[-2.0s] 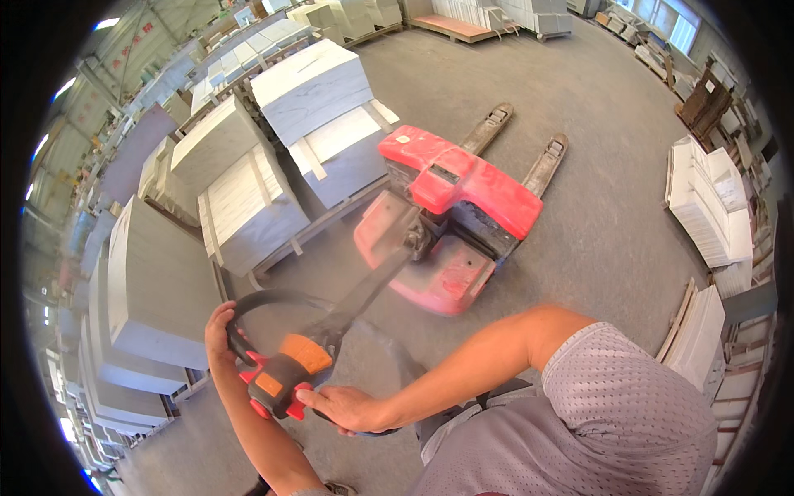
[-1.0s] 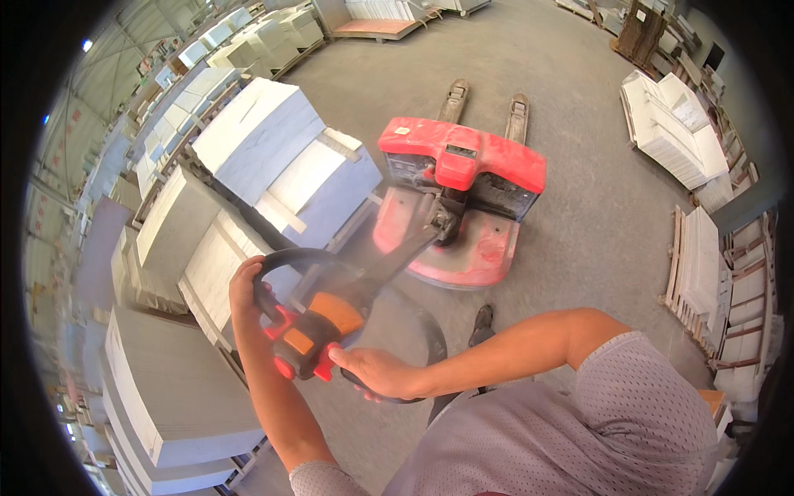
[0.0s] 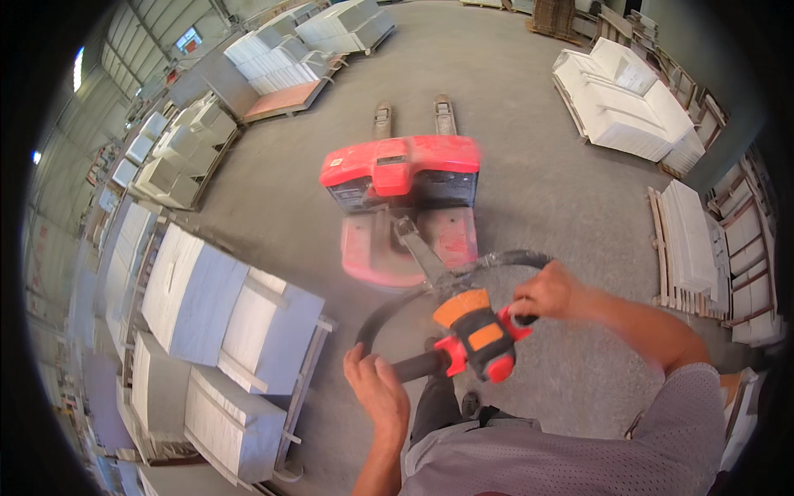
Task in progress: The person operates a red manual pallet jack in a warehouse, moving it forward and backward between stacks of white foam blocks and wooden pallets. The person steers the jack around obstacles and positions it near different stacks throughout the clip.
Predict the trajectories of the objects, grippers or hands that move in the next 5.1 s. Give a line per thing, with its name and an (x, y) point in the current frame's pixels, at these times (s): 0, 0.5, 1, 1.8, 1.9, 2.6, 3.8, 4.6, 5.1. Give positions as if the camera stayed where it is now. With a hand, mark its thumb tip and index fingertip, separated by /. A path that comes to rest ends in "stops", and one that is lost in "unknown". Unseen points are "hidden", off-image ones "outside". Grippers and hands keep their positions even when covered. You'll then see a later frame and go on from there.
red pallet jack: (402, 192) (357, 101) (362, 69) (358, 43) (359, 42) (402, 21) outside outside outside
left hand: (379, 365)/(375, 358) (318, 204)/(321, 210) (269, 149)/(270, 154) (270, 70)/(272, 75) (273, 68)/(274, 72) (330, 23)/(331, 27) outside outside outside
right hand: (512, 316)/(516, 308) (415, 149)/(431, 158) (332, 98)/(351, 124) (293, 55)/(295, 68) (295, 54)/(297, 66) (339, 18)/(339, 28) outside/(463, 3) outside outside

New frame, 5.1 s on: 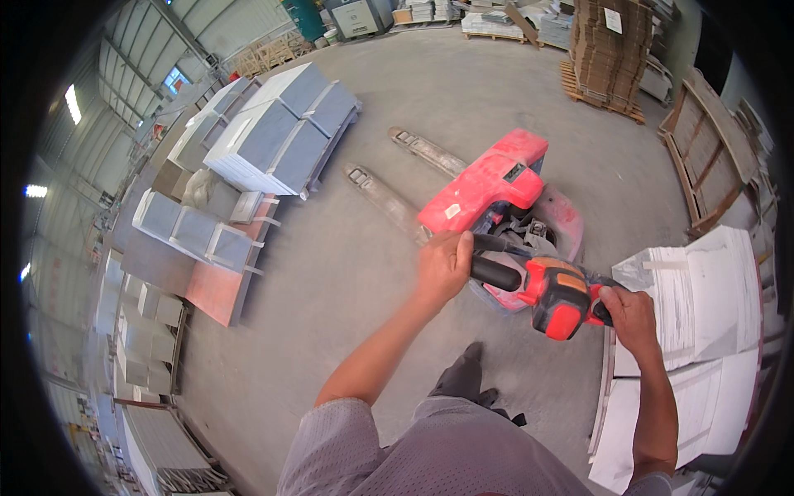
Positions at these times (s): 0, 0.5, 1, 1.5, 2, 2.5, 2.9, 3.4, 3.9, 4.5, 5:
red pallet jack: (494, 201) (506, 119) (530, 73) (539, 53) (522, 38) (504, 25) (465, 25) (421, 29) (390, 34) (378, 34) (381, 38)
left hand: (467, 234)/(466, 250) (538, 145)/(529, 159) (574, 113)/(562, 116) (614, 93)/(599, 97) (599, 64)/(592, 72) (524, 49)/(530, 60) (482, 46)/(485, 57) (442, 51)/(448, 60) (413, 54)/(420, 61) (405, 46)/(413, 49) (416, 49)/(422, 52)
right hand: (603, 290)/(612, 305) (632, 165)/(640, 180) (629, 107)/(632, 115) (623, 74)/(625, 75) (588, 42)/(590, 44) (537, 32)/(542, 39) (501, 31)/(508, 39) (466, 34)/(468, 40) (442, 34)/(427, 42) (432, 27)/(418, 38) (440, 27)/(426, 39)

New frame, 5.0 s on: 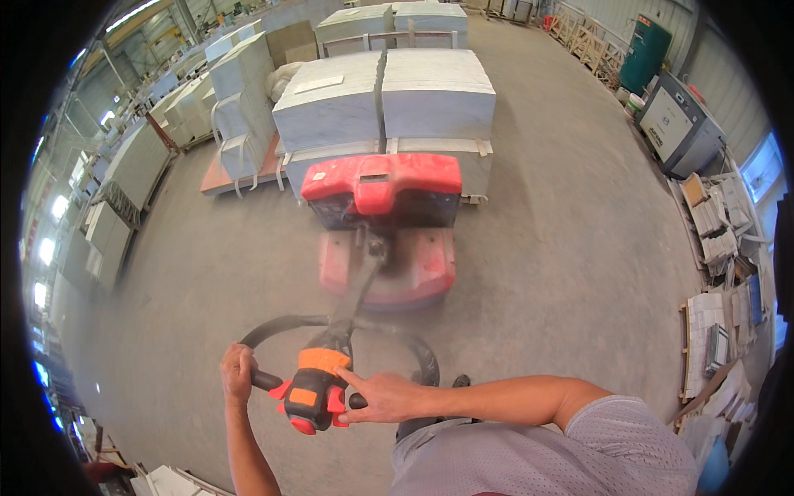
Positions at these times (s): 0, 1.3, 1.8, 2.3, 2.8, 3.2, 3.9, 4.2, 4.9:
red pallet jack: (378, 211) (366, 213) (365, 216) (362, 221) (390, 242) (427, 187) (418, 177) (398, 167) (456, 191)
wooden pallet of white slabs: (383, 114) (367, 111) (367, 116) (361, 120) (397, 147) (443, 99) (438, 86) (421, 83) (468, 89)
left hand: (246, 353)/(251, 364) (229, 338)/(241, 351) (230, 338)/(241, 348) (243, 339)/(249, 348) (262, 332)/(256, 338) (267, 329)/(262, 337) (245, 331)/(242, 338) (256, 341)/(253, 351) (407, 464)/(407, 473)
right hand: (344, 424)/(344, 367) (331, 417)/(332, 364) (334, 414)/(333, 360) (333, 417)/(334, 361) (343, 428)/(350, 367) (392, 393)/(380, 342) (359, 402)/(375, 393) (385, 380)/(387, 375) (574, 424)/(566, 428)

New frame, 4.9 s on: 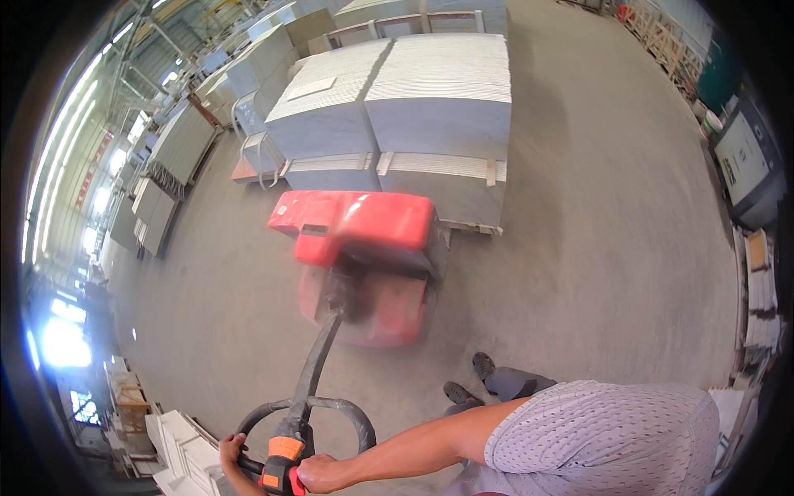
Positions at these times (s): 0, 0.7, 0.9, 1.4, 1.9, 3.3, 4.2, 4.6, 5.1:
red pallet jack: (351, 246) (359, 269) (362, 280) (369, 321) (399, 355) outside hidden hidden hidden
wooden pallet of white slabs: (387, 122) (399, 135) (399, 148) (403, 176) (428, 194) outside hidden hidden hidden
left hand: (242, 436)/(244, 441) (283, 485)/(285, 489) outside outside outside outside unknown
right hand: (313, 482)/(312, 480) outside outside outside outside outside unknown

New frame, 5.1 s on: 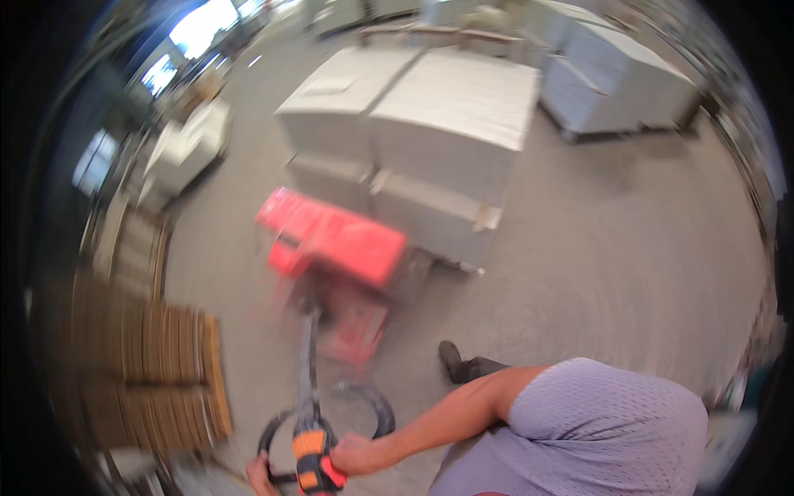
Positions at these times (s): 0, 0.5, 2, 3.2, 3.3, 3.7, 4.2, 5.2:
red pallet jack: (328, 258) (250, 393) outside outside outside outside outside outside
wooden pallet of white slabs: (403, 143) (279, 342) (536, 373) outside outside outside hidden outside
left hand: (262, 452)/(266, 459) (236, 489)/(237, 487) unknown
right hand: (349, 469)/(350, 463) outside unknown

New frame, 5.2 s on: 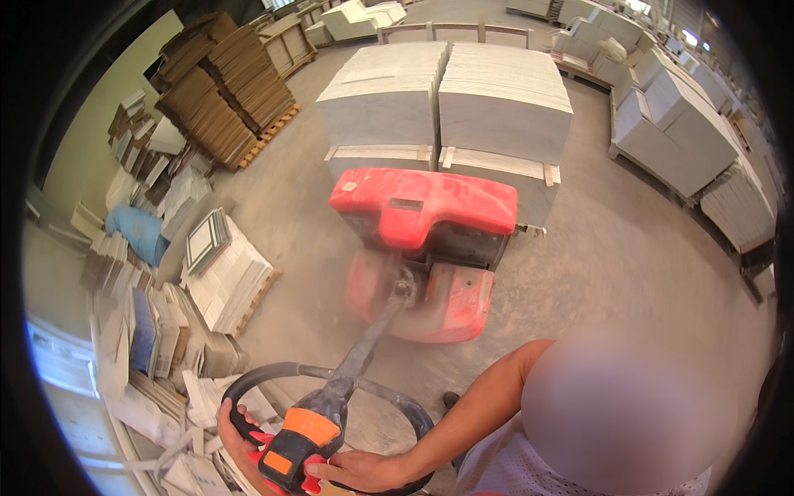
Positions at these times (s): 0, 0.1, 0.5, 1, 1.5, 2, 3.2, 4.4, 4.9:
red pallet jack: (417, 231) (412, 227) (409, 199) (437, 172) (439, 87) (459, 45) (459, 28) (440, 8) (428, 3)
wooden pallet of white slabs: (443, 118) (436, 114) (429, 91) (454, 72) (436, 27) (450, 6) outside outside outside
left hand: (231, 404)/(239, 411) (226, 387)/(234, 395) (219, 305)/(224, 315) (232, 258)/(239, 264) (318, 152)/(321, 158) (428, 106)/(416, 107) (489, 74)/(476, 71) (401, 28)/(402, 34) (383, 22)/(383, 27)
right hand: (308, 464)/(330, 483) (294, 447)/(317, 469) (268, 367)/(288, 401) (267, 309)/(289, 348) (378, 172)/(396, 195) (497, 92)/(508, 105) (525, 54)/(535, 59) (445, 20)/(457, 26) (422, 9)/(432, 19)

